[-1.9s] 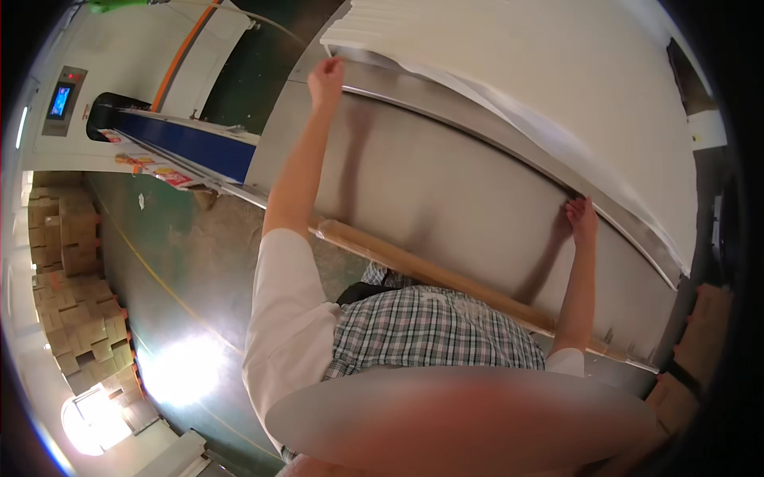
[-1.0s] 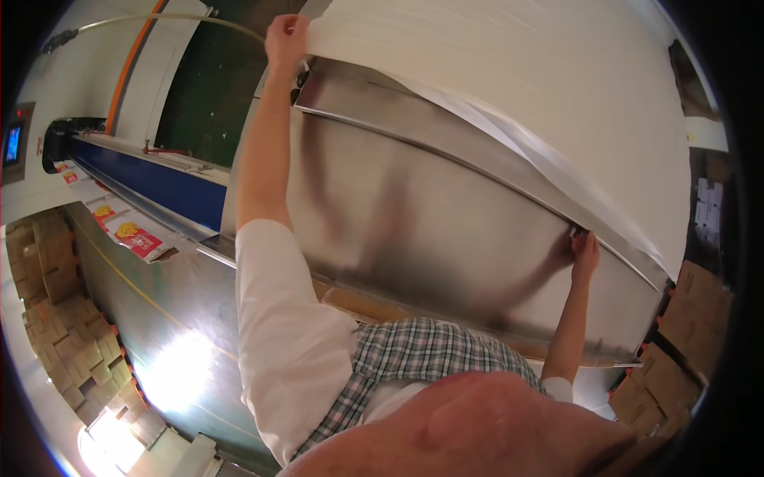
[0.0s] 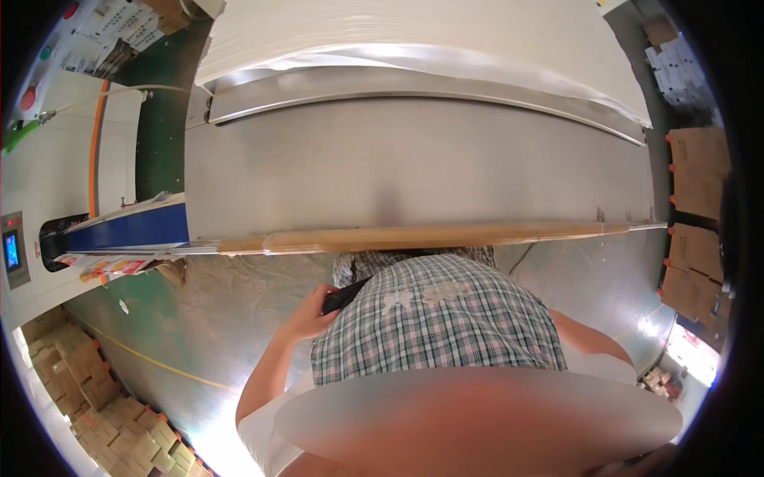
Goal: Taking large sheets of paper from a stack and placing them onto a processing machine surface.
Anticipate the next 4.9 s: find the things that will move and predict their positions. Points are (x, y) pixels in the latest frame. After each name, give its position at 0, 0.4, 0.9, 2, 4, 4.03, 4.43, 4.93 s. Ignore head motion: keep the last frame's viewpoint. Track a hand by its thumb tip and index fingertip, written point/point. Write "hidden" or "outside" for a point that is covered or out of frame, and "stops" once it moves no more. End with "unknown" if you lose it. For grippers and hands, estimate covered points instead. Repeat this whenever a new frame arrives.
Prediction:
long bundle of white paper sheets: hidden hidden hidden (372, 54) (487, 75) (481, 72) (494, 74) (492, 203)
left hand: (337, 312)/(337, 293) (322, 303)/(323, 278) (191, 76)/(195, 76) (303, 55)/(291, 44) (254, 90)/(257, 57) (250, 90)/(252, 57) (207, 87)/(193, 56) (250, 225)/(241, 195)
right hand: (498, 320)/(495, 298) (507, 297)/(499, 289) (462, 97)/(452, 111) (440, 116)/(435, 125) (639, 126)/(637, 107) (641, 123)/(639, 104) (665, 137)/(670, 123) (635, 205)/(635, 187)

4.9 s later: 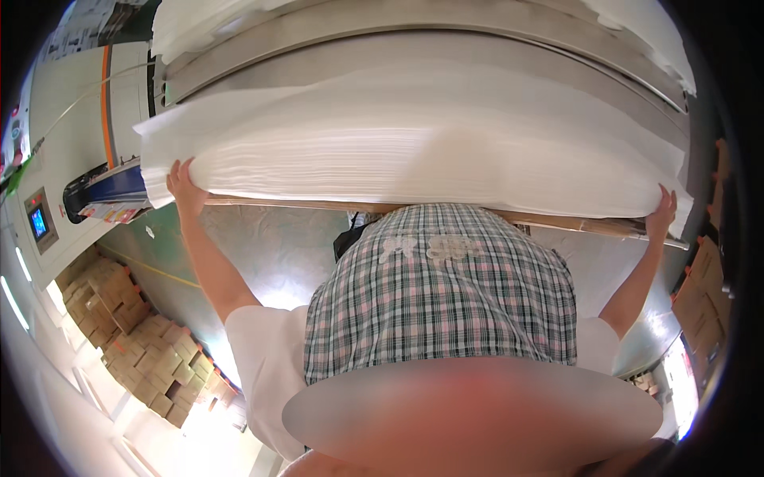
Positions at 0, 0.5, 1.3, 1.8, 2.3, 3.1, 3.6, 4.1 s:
long bundle of white paper sheets: (424, 161) (431, 117) (366, 83) (297, 91) (245, 111) (261, 87) (258, 87) (267, 86)
left hand: (201, 178)/(188, 156) (199, 128)/(212, 103) (289, 122)/(286, 109) (169, 135)/(163, 135) (206, 135)/(192, 125) (164, 121)/(153, 118) (143, 119)/(141, 116) (153, 126)/(148, 128)
right hand: (658, 203)/(663, 183) (671, 175)/(659, 147) (385, 91)/(376, 66) (276, 76)/(275, 66) (181, 106)/(181, 101) (201, 118)/(196, 117) (199, 133)/(185, 142) (241, 111)/(213, 115)

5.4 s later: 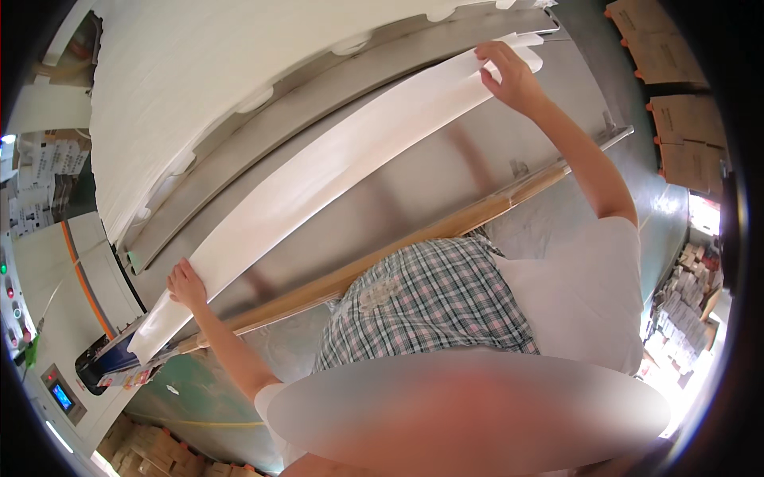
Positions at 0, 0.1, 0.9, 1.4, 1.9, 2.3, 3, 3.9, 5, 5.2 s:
long bundle of white paper sheets: (334, 165) (337, 163) (321, 176) (286, 254) (219, 287) (178, 325) (168, 327) (225, 289) (230, 287) (279, 253)
left hand: (185, 260)/(182, 263) (184, 261)/(181, 264) (186, 257)/(182, 259) (203, 303)/(190, 301) (209, 302)/(201, 301) (223, 300)/(206, 299) (163, 307)/(157, 303) (159, 298)/(161, 300) (186, 285)/(188, 286) (163, 303)/(165, 304)
right hand: (487, 73)/(476, 52) (493, 77)/(482, 54) (501, 38)/(506, 39) (463, 139)/(447, 126) (325, 221)/(329, 209) (277, 247)/(285, 232) (307, 253)/(291, 233) (337, 158)/(350, 159) (332, 169)/(340, 167) (276, 229)/(278, 220)

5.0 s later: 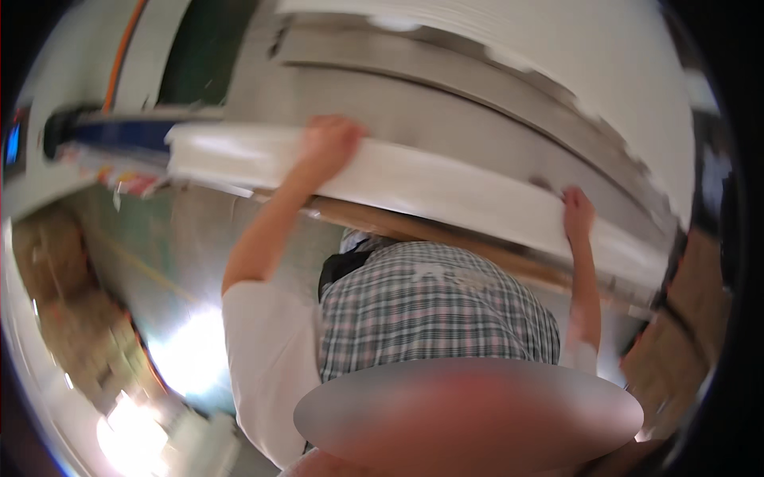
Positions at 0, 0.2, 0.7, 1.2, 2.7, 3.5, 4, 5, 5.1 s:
long bundle of white paper sheets: (424, 185) (421, 180) (431, 177) (313, 168) (79, 119) (79, 119) (79, 119) hidden hidden
long bundle of white paper sheets: hidden hidden hidden hidden hidden (489, 36) (531, 62) (594, 125) (593, 122)
left hand: (356, 131)/(351, 133) (267, 117)/(264, 121) (313, 128)/(310, 113) (456, 238)/(462, 190) outside (418, 29)/outside (404, 45)/(411, 2) (323, 39)/outside (330, 35)/outside
right hand: (566, 190)/(564, 191) (516, 187)/(519, 182) (611, 222)/(607, 221) (491, 206)/(486, 192) (543, 123)/(522, 127) (526, 121)/(508, 126) (459, 16)/(468, 14) (660, 221)/(667, 195) (661, 216)/(668, 195)

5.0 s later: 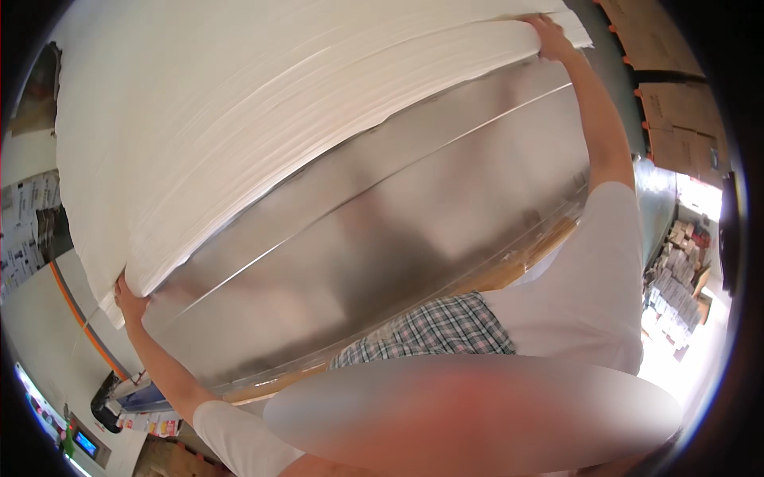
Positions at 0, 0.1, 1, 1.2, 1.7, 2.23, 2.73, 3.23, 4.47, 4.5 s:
long bundle of white paper sheets: (316, 119) (309, 121) (324, 301) (355, 306) (346, 281) (308, 289) (271, 290) (226, 304) (264, 298) (273, 289)
left hand: (146, 297)/(121, 269) (145, 294)/(122, 270) (161, 368)/(141, 362) (201, 380)/(183, 373) (183, 366)/(177, 342) (199, 340)/(193, 330) (222, 333)/(211, 326) (160, 371)/(152, 366) (161, 359)/(162, 354) (160, 359)/(161, 356)
right hand: (544, 58)/(522, 22) (540, 50)/(522, 21) (603, 117)/(604, 95) (586, 155)/(582, 135) (583, 130)/(559, 107) (528, 86)/(516, 70) (331, 274)/(322, 265) (226, 332)/(218, 321) (305, 298)/(281, 296) (320, 289)/(295, 285)

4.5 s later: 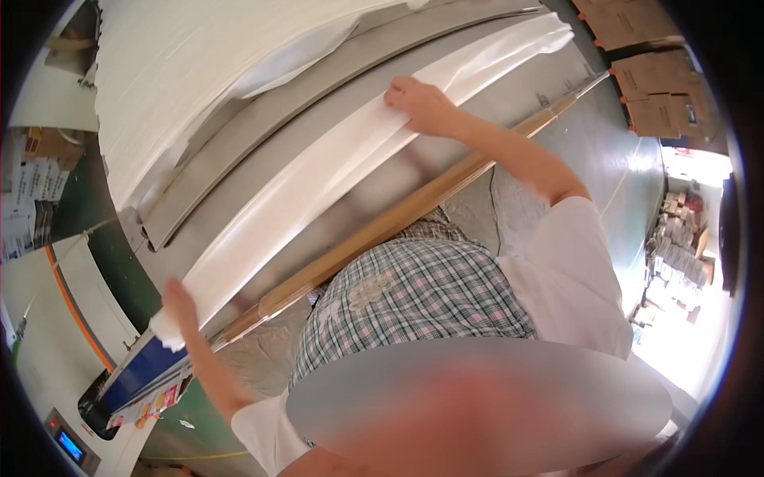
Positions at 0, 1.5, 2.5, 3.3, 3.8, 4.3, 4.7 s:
long bundle of white paper sheets: (340, 155) (459, 62) (381, 157) (211, 314) (92, 377) stops
left hand: (174, 284)/(175, 285) (245, 203)/(228, 213) (266, 251)/(240, 252) (291, 240)/(288, 236) (155, 222)/(153, 220) (110, 178)/(113, 176) (114, 183)/(120, 177)
right hand: (404, 117)/(386, 104) (547, 10)/(545, 14) (491, 80)/(473, 73) (319, 189)/(314, 187) (309, 79)/(305, 99) (312, 83)/(309, 101) (316, 88)/(312, 107)

